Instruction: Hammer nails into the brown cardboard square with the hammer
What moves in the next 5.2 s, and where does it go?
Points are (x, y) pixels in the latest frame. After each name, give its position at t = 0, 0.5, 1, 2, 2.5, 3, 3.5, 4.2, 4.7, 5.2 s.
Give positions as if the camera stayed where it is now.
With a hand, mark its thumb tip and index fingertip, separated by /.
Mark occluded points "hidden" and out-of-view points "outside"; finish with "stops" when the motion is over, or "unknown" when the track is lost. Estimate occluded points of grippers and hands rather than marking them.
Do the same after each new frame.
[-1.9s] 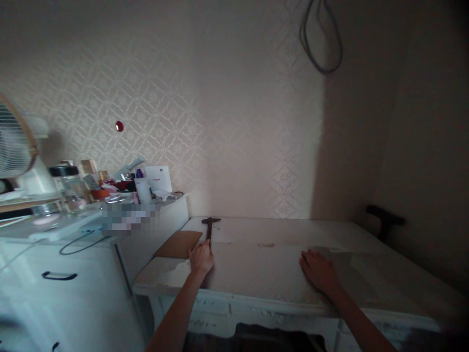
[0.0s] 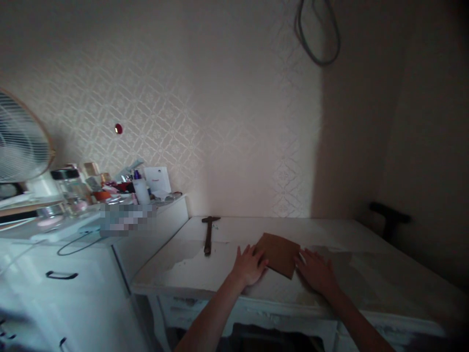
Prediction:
dark hammer: (209, 234) (209, 234) (202, 229) (206, 229) (206, 229) (206, 229) (206, 229) (206, 229) (203, 231) (215, 224)
left hand: (268, 261)/(265, 251) (248, 246)/(249, 243) (201, 235)/(201, 229) (221, 223)/(222, 223) (260, 241)/(262, 242) (259, 241)/(261, 242) (260, 241)/(262, 243) (250, 233)/(251, 233) (197, 242)/(189, 244) (209, 232)/(205, 236)
right hand: (298, 260)/(298, 252) (284, 249)/(287, 241) (286, 251)/(289, 242) (286, 251)/(289, 242) (284, 250)/(288, 241) (284, 249)/(288, 240) (284, 249)/(289, 241) (284, 249)/(289, 241) (283, 248)/(288, 240) (282, 246)/(288, 239)

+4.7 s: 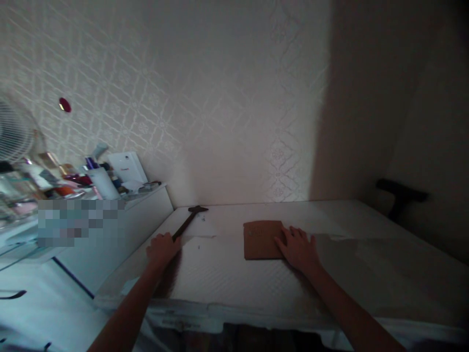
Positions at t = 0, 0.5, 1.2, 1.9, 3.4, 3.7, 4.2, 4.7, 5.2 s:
dark hammer: (184, 226) (195, 218) (306, 200) (277, 216) (274, 226) stops
left hand: (179, 238)/(171, 240) (190, 227)/(187, 231) (288, 233)/(284, 222) (256, 250)/(249, 234) stops
right hand: (276, 239)/(283, 229) (275, 236)/(282, 228) (296, 207)/(298, 195) (289, 228)/(279, 216) (285, 238)/(270, 223) stops

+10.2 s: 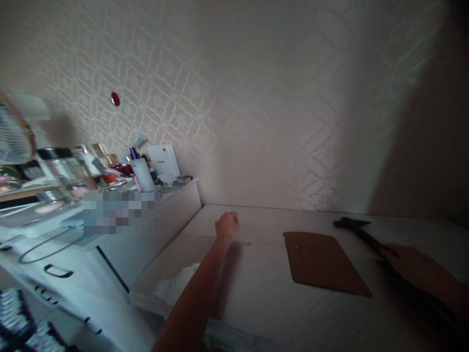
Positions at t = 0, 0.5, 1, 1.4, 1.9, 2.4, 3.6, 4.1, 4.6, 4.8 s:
dark hammer: hidden hidden (361, 234) (361, 234) (361, 234) (361, 234) (370, 242) (339, 226) (331, 238) (332, 240)
small metal nail: hidden hidden (229, 218) (251, 223) (292, 231) (300, 244) (297, 245) (296, 246) stops
left hand: (236, 218)/(239, 215) (226, 217)/(229, 216) (226, 216)/(226, 216) (246, 212)/(247, 212) (291, 231)/(293, 230) (299, 245)/(298, 245) (295, 247)/(299, 247) (293, 247)/(294, 242) (292, 248)/(291, 235) (293, 249)/(290, 235)

